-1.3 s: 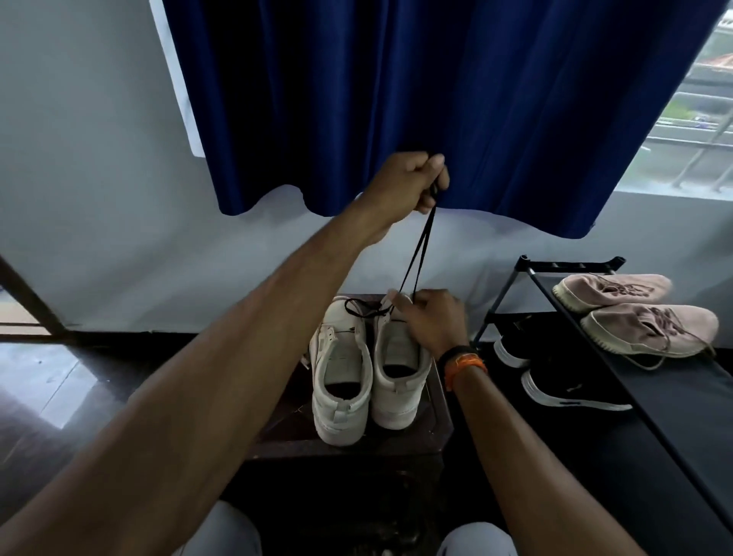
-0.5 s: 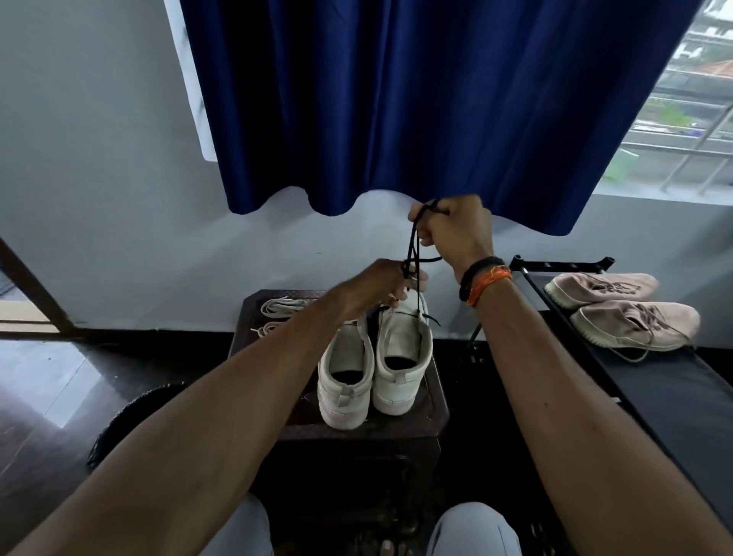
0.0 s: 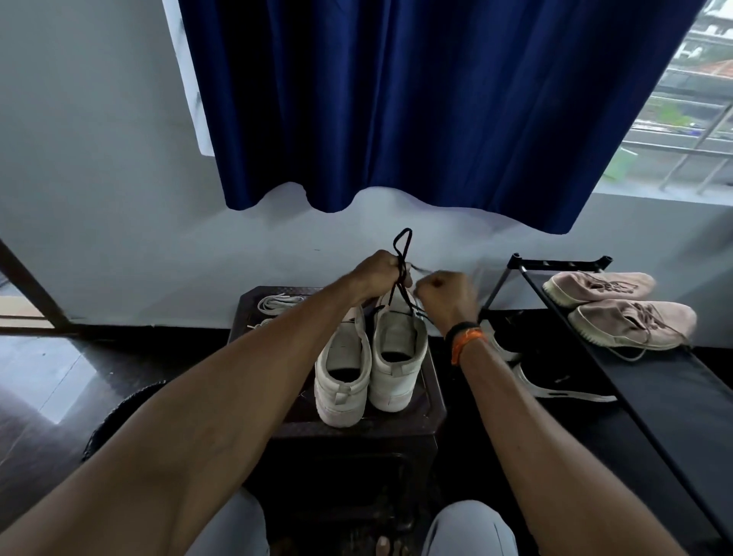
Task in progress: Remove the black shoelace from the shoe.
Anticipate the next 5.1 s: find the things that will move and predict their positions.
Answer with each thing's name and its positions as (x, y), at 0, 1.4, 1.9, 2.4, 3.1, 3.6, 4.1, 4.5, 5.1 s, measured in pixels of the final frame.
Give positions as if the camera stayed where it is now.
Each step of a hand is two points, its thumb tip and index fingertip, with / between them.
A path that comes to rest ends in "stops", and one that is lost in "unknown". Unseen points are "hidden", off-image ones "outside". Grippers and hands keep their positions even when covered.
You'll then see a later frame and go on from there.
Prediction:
black shoelace: (402, 269) (394, 249) (392, 256) (404, 286) (398, 284) (394, 287) (388, 282) (389, 263) (378, 248)
left hand: (402, 271)/(410, 286) (391, 236)/(403, 244) (382, 243)/(392, 251) (401, 296)/(404, 295) (392, 300)/(384, 290) (389, 304)/(381, 290) (371, 290)/(383, 259) (391, 272)/(392, 287) (374, 218)/(359, 246)
right hand: (420, 290)/(417, 296) (408, 288)/(408, 296) (410, 294)/(409, 297) (409, 292)/(403, 298) (404, 294)/(398, 289) (399, 296)/(397, 300) (411, 286)/(406, 274) (439, 266)/(422, 253) (435, 314)/(430, 314)

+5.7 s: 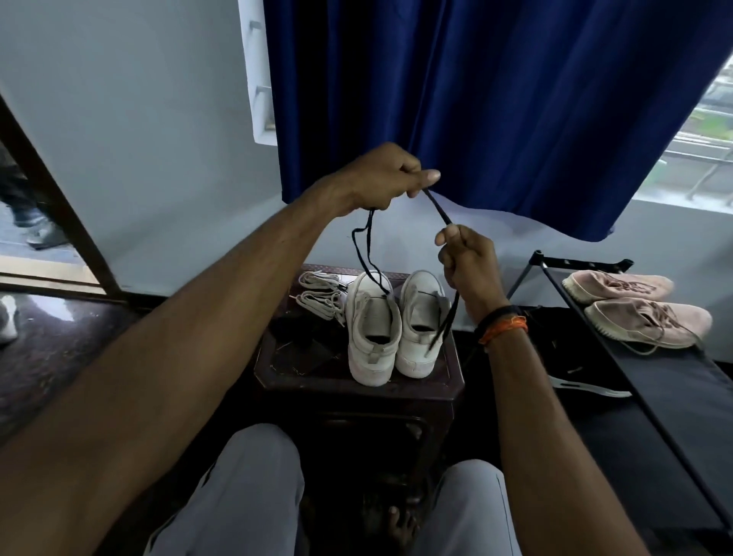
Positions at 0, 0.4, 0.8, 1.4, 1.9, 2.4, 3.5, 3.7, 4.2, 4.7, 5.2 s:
black shoelace: (426, 195) (425, 196) (417, 226) (424, 217) (418, 235) (409, 250) (413, 250) (401, 242) (391, 271) (377, 240) (364, 264)
left hand: (435, 174)/(413, 199) (422, 161)/(420, 178) (417, 187)/(435, 192) (400, 184)/(414, 191) (416, 202)/(424, 201) (417, 204)/(425, 201) (404, 241)/(399, 270) (392, 218)/(387, 248) (390, 225)/(383, 253) (362, 214)/(363, 239) (358, 253)/(366, 256)
right hand: (452, 226)/(436, 245) (436, 244)/(420, 266) (416, 230)/(400, 254) (425, 246)/(409, 271) (434, 219)/(410, 239) (421, 213)/(398, 230) (441, 231)/(421, 234) (426, 257)/(410, 267) (393, 229)/(376, 243) (400, 253)/(394, 278) (372, 263)/(357, 277)

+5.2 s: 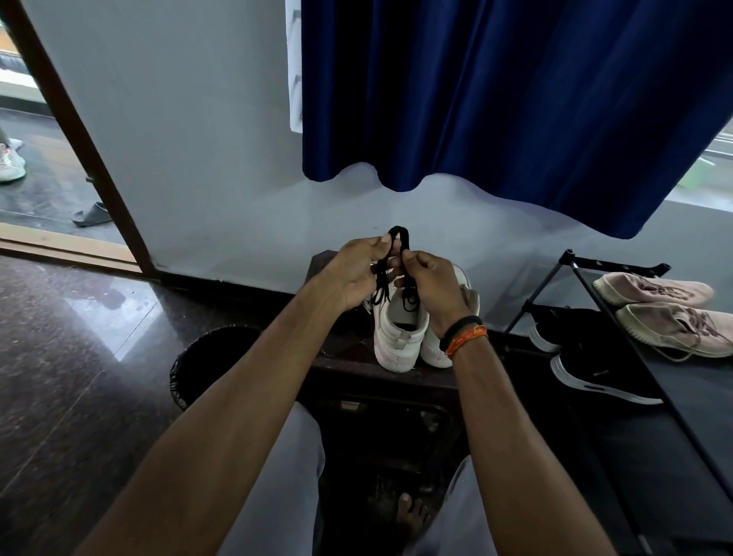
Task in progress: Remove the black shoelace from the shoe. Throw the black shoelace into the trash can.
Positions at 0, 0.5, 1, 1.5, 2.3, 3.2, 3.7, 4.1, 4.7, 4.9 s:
black shoelace: (397, 252) (387, 261) (378, 263) (374, 275) (361, 286) (351, 273) (343, 278) (333, 302) hidden hidden
left hand: (392, 241)/(400, 244) (387, 241)/(396, 243) (367, 241)/(372, 261) (364, 274)/(363, 269) (354, 297)/(356, 284) (338, 294)/(331, 285) (320, 330)/(349, 297) (317, 317)/(324, 310) (314, 321)/(317, 306) (312, 312)/(313, 304)
right hand: (405, 252)/(389, 265) (385, 253)/(370, 271) (388, 274)/(382, 290) (382, 272)/(378, 293) (372, 275)/(362, 281) (358, 267)/(347, 280) (351, 270)/(341, 286) (340, 295)/(331, 305) (326, 309)/(325, 307) (323, 310)/(325, 301)

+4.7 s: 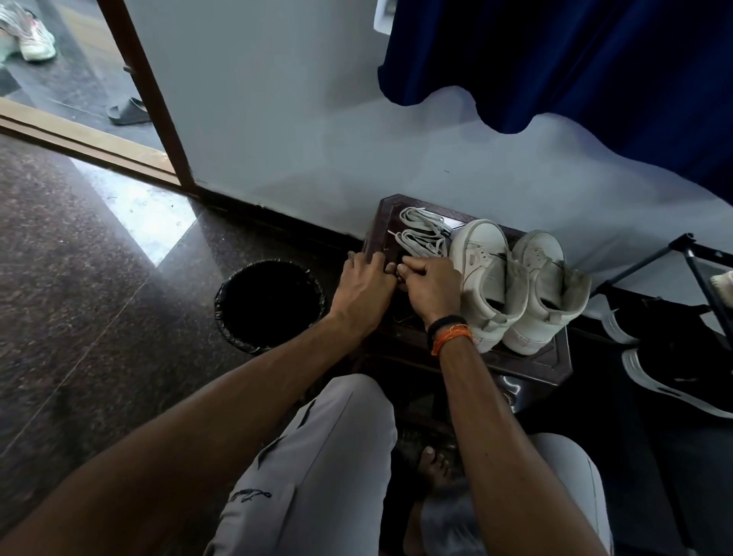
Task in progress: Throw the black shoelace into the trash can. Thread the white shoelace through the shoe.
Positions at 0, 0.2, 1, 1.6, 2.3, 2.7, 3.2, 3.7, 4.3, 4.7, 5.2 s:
black shoelace: hidden hidden (278, 268) (279, 301) hidden hidden hidden hidden hidden hidden hidden
black shoelace: (395, 295) (391, 288) (261, 259) (258, 290) hidden hidden hidden hidden hidden hidden hidden
white shoelace: (420, 243) (420, 243) (420, 243) (420, 243) (420, 243) (420, 243) (430, 250) (432, 256) (458, 200) (526, 223) (544, 219)
left hand: (385, 280)/(388, 262) (385, 270)/(383, 259) (258, 263)/(249, 255) (258, 296)/(251, 298) (268, 288)/(272, 289) (317, 234)/(318, 232) (411, 267)/(416, 240) (409, 264)/(418, 241) (453, 212)/(449, 221) (517, 235)/(517, 239) (537, 217)/(538, 226)
right hand: (401, 269)/(398, 265) (398, 269)/(401, 259) (272, 270)/(286, 269) (278, 306)/(280, 306) (277, 284)/(280, 283) (329, 236)/(327, 226) (463, 227)/(451, 226) (498, 236)/(488, 221) (532, 243)/(526, 227) (543, 234)/(543, 213) (569, 229)/(560, 208)

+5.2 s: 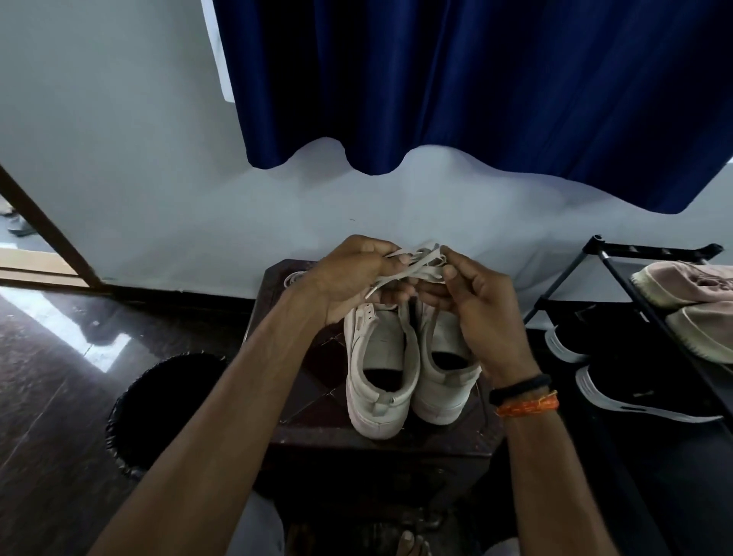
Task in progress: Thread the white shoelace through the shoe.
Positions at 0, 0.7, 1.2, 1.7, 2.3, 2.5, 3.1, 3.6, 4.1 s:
white shoelace: (415, 265) (405, 256) (413, 253) (454, 245) (454, 272) (442, 272) (420, 277) (412, 279) (410, 271)
left hand: (408, 264)/(416, 271) (397, 263)/(414, 256) (416, 249)/(428, 250) (402, 265)/(406, 267) (398, 259)/(407, 242) (415, 282)/(421, 261) (406, 276)/(406, 274) (392, 264)/(394, 263) (408, 279)/(399, 269)
right hand: (445, 270)/(433, 248) (432, 271)/(422, 258) (419, 275)/(408, 257) (541, 234)/(551, 215) (514, 239)/(513, 218) (450, 268)/(451, 251) (438, 267)/(436, 261) (447, 285)/(426, 278) (410, 270)/(401, 257)

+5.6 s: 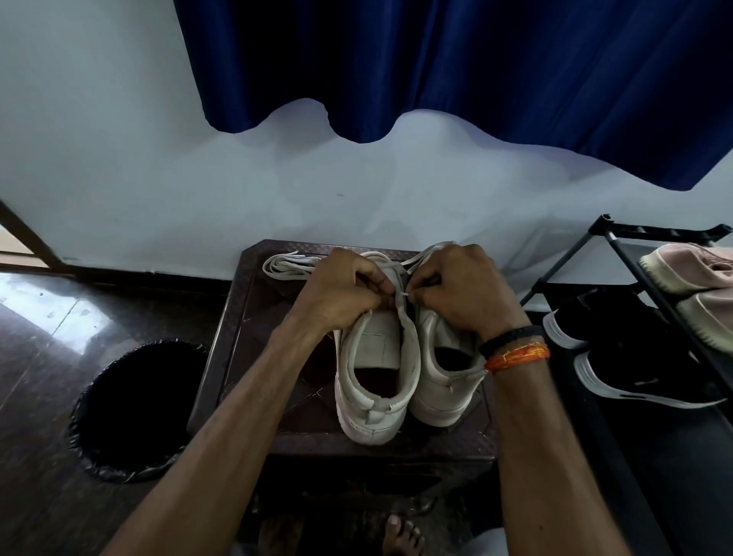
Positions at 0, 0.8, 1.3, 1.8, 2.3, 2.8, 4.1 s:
white shoelace: (412, 261) (406, 262) (382, 267) (361, 266) (373, 261) (359, 262) (350, 287)
left hand: (387, 306)/(391, 294) (368, 303)/(386, 299) (359, 274)/(360, 275) (352, 275)/(356, 273) (388, 300)/(354, 304) (371, 299)/(342, 303) (328, 304)/(342, 298)
right hand: (420, 292)/(405, 289) (415, 291)/(395, 285) (406, 258)/(389, 254) (359, 272)/(353, 262) (387, 264)/(384, 273) (358, 280)/(357, 267) (358, 295)/(356, 285)

